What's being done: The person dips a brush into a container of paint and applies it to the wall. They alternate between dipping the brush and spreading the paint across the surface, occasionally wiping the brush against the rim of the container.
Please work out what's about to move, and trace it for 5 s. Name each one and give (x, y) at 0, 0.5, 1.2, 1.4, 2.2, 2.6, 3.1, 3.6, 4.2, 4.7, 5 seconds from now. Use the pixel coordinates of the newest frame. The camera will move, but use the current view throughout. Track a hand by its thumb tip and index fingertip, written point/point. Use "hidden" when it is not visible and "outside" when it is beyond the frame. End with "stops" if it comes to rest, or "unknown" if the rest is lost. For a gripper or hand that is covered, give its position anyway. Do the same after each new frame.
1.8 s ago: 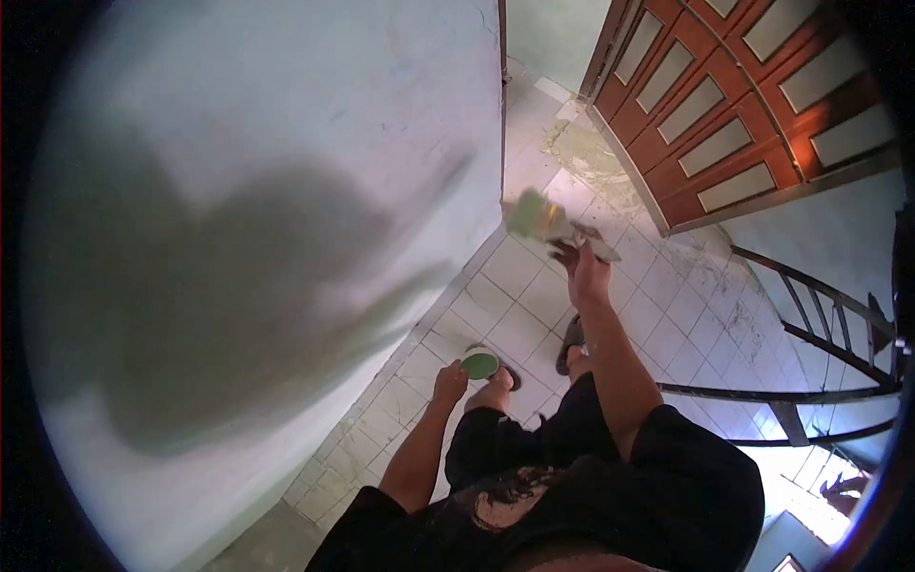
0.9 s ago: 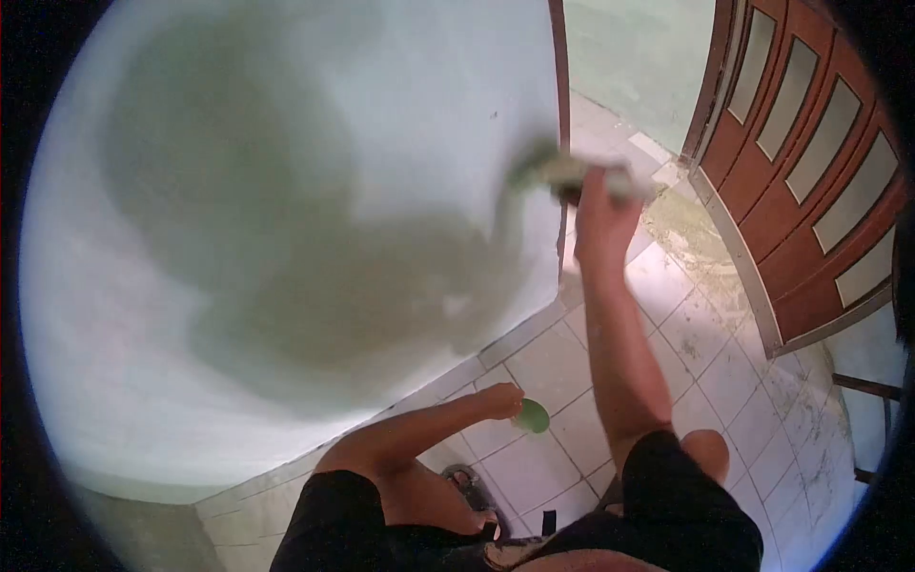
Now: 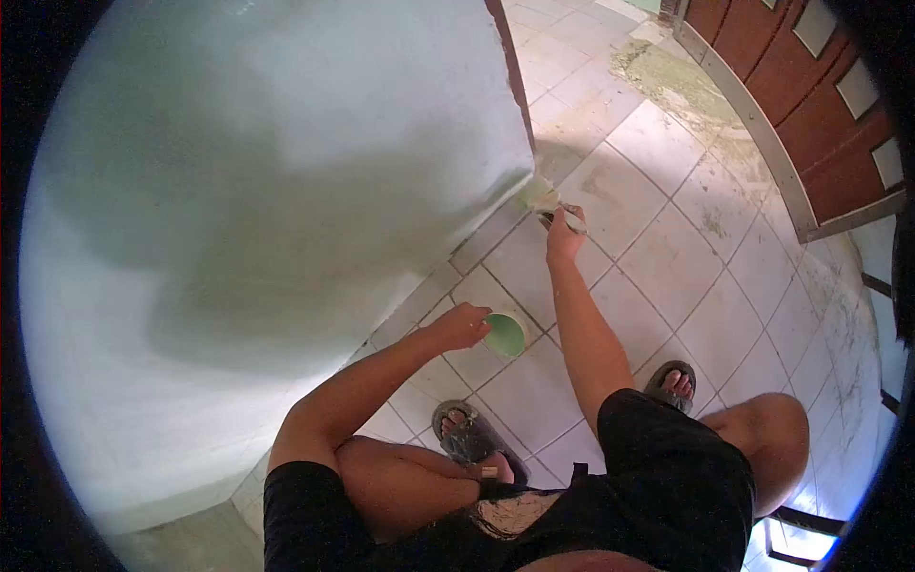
paintbrush: (550, 206) (540, 197) (510, 165) (528, 216) (533, 213) (515, 93) (528, 156) (537, 143) outside (527, 144) (545, 138)
left hand: (490, 326)/(488, 318) (483, 325)/(479, 334) (484, 325)/(483, 327) (483, 325)/(481, 328) (483, 329)/(476, 333) (487, 325)/(472, 333) (502, 297)/(472, 316) (492, 303)/(463, 316) (504, 307)/(482, 308) (492, 278)/(479, 284) (482, 287)/(467, 292)
right hand: (557, 208)/(559, 207) (547, 201)/(551, 197) (523, 176)/(532, 171) (529, 212)/(531, 209) (532, 212)/(535, 211) (539, 116)/(543, 113) (535, 149)/(537, 152) (533, 156)/(550, 144) outside (538, 131)/(543, 126) (564, 138)/(566, 131)

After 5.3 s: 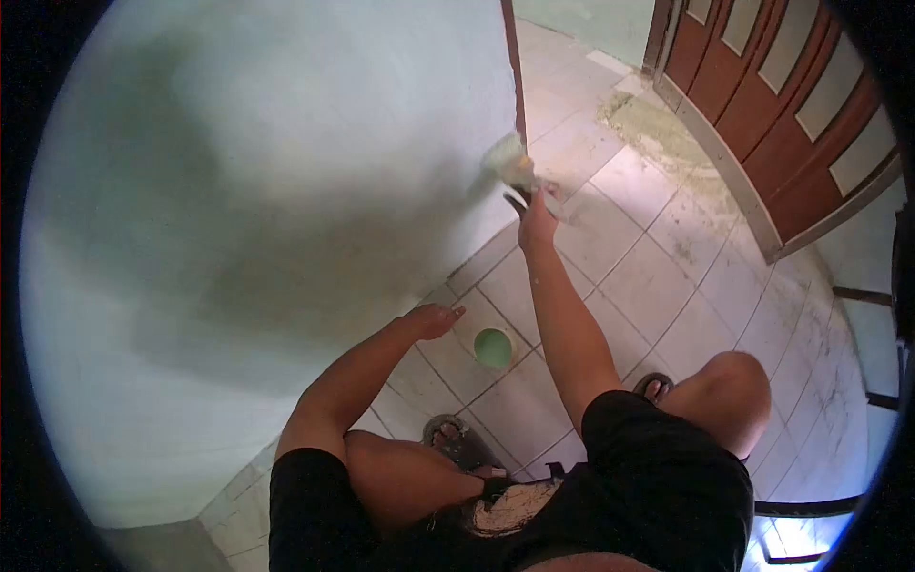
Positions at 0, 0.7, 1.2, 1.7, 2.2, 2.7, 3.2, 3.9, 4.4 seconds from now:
paintbrush: (523, 174) (486, 135) (476, 190) (503, 188) (571, 252) (502, 321) (499, 321) (498, 314) (515, 307)
left hand: (462, 315)/(455, 318) (462, 317)/(449, 332) (463, 319)/(448, 335) (458, 333)/(443, 340) (455, 378)/(465, 336) (446, 362)/(447, 335) (460, 356)/(458, 340) (455, 342)/(452, 329) (481, 360)/(481, 341)
right hand: (535, 188)/(538, 184) (507, 155)/(514, 149) (485, 187)/(489, 185) (510, 195)/(516, 193) (580, 234)/(575, 236) (501, 325)/(497, 319) (498, 327)/(501, 324) (492, 318)/(499, 316) (516, 319)/(511, 310)

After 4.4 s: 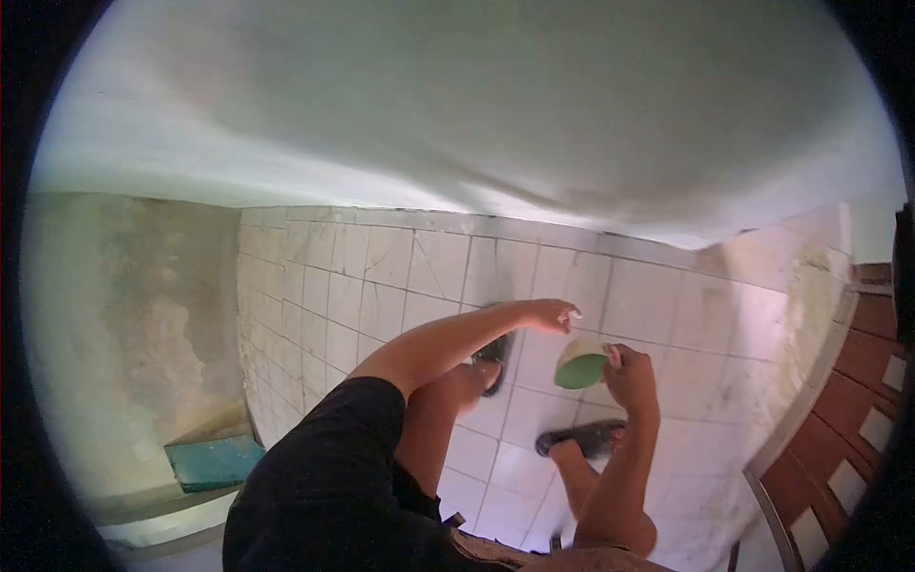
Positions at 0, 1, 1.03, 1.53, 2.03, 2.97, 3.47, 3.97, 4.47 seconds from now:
paintbrush: (613, 356) hidden hidden (148, 522) (420, 486) (237, 373) (205, 379) (178, 277) hidden
cup of green paint: (580, 365) outside outside (211, 511) (156, 440) (143, 361) (128, 342) (117, 341) (111, 320)
left hand: (567, 335)/(579, 319) outside outside (208, 550)/(182, 507) (143, 472)/(133, 433) (123, 364)/(130, 359) (116, 355)/(116, 343) (105, 348)/(106, 337) (105, 339)/(106, 323)

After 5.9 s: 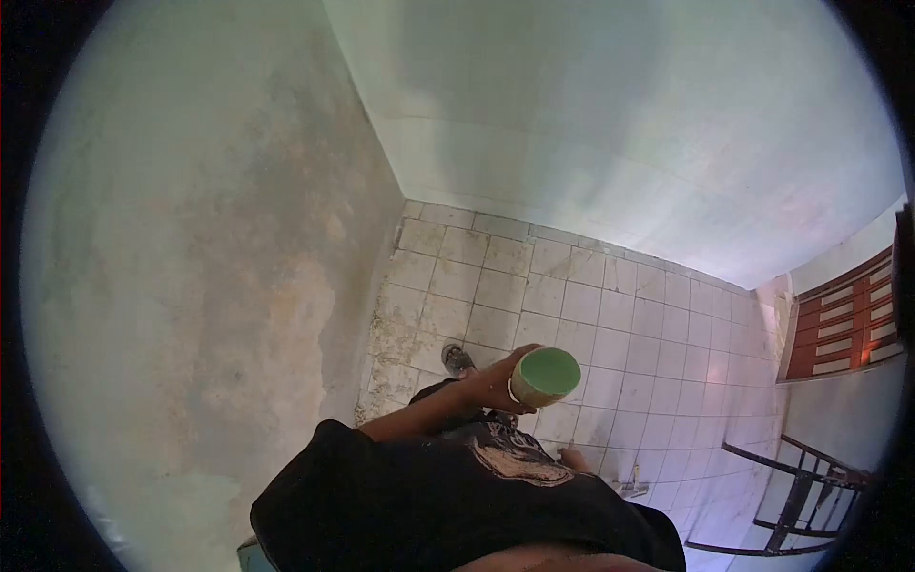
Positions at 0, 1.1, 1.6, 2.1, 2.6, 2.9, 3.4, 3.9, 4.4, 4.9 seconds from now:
paintbrush: (618, 486) hidden hidden (623, 512) (615, 503) (616, 503) (616, 501) (630, 497) (661, 474) (679, 414)
cup of green paint: (545, 376) hidden hidden (556, 443) (556, 448) (554, 444) (560, 445) (611, 426) (704, 353) (722, 309)
right hand: (554, 459)/(556, 452) (559, 379)/(563, 372) (569, 386)/(573, 380) (548, 480)/(552, 479) (558, 478)/(564, 466) (546, 488)/(550, 485) (549, 483)/(553, 477) (566, 473)/(568, 472) (634, 446)/(629, 452) (670, 414)/(668, 419)

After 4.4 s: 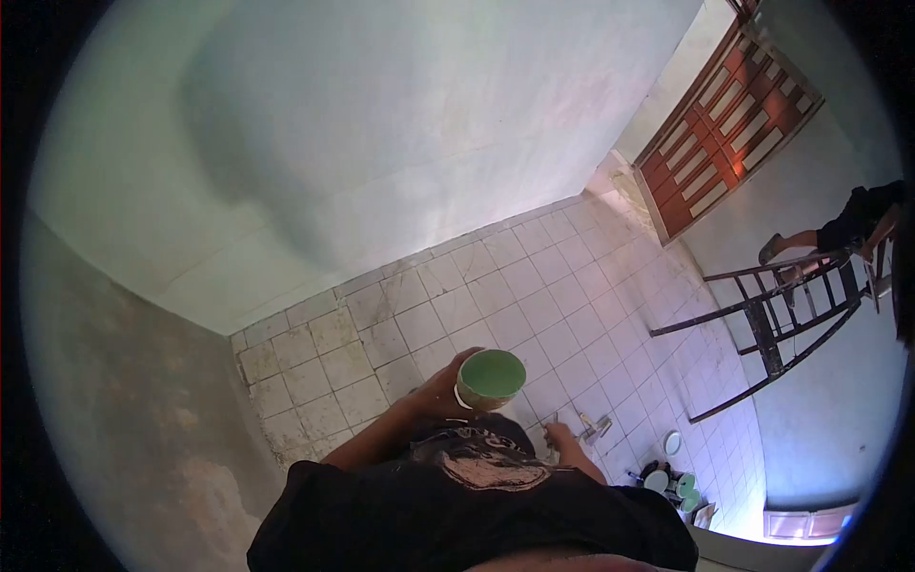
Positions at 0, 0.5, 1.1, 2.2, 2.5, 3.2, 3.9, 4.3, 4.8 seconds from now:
paintbrush: (589, 432) (566, 371) (587, 283) (599, 329) (601, 324) (541, 242) (478, 328) (472, 314) (483, 303)
cup of green paint: (490, 379) (497, 303) (540, 260) (584, 256) (556, 279) (455, 321) (464, 344) (466, 335) (468, 326)
left hand: (486, 419)/(484, 349) (510, 336)/(485, 280) (566, 280)/(530, 245) (600, 284)/(572, 239) (577, 307)/(542, 261) (472, 355)/(422, 305) (475, 378)/(438, 323) (479, 369)/(438, 315) (482, 362)/(439, 307)
right hand: (543, 429)/(543, 435) (556, 380)/(558, 382) (582, 291)/(584, 295) (595, 340)/(594, 339) (588, 312)/(591, 314) (582, 232)/(562, 216) (496, 329)/(470, 323) (486, 318)/(465, 313) (498, 308)/(477, 300)

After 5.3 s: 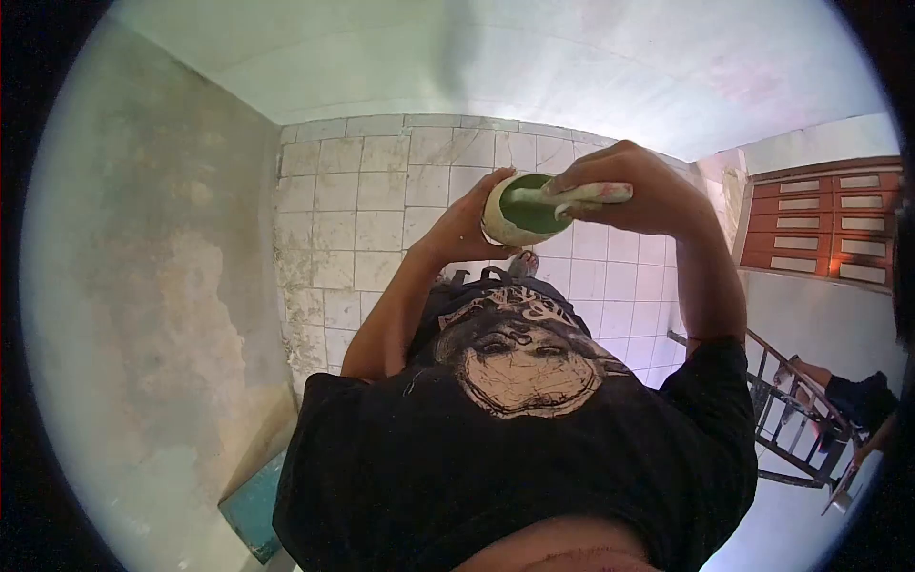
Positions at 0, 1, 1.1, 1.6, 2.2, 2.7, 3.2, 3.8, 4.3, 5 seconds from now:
paintbrush: (565, 196) (625, 235) (619, 239) (667, 229) (754, 217) (765, 224) (763, 187) (750, 121) (749, 108) (775, 130)
cup of green paint: (526, 210) (537, 231) (537, 234) (587, 225) (707, 213) (724, 218) (726, 187) (717, 115) (727, 122) (742, 159)
left hand: (516, 252)/(512, 172) (514, 273)/(534, 184) (515, 275)/(536, 189) (576, 268)/(589, 187) (705, 243)/(706, 182) (720, 243)/(724, 192) (726, 210)/(724, 162) (720, 138)/(711, 94) (735, 141)/(712, 99) (754, 175)/(732, 145)
right hand: (576, 215)/(556, 187) (672, 267)/(661, 231) (662, 265)/(653, 234) (697, 248)/(684, 227) (766, 231)/(764, 222) (780, 245)/(771, 233) (780, 204)/(768, 196) (770, 135)/(759, 130) (767, 112)/(756, 104) (778, 125)/(773, 121)

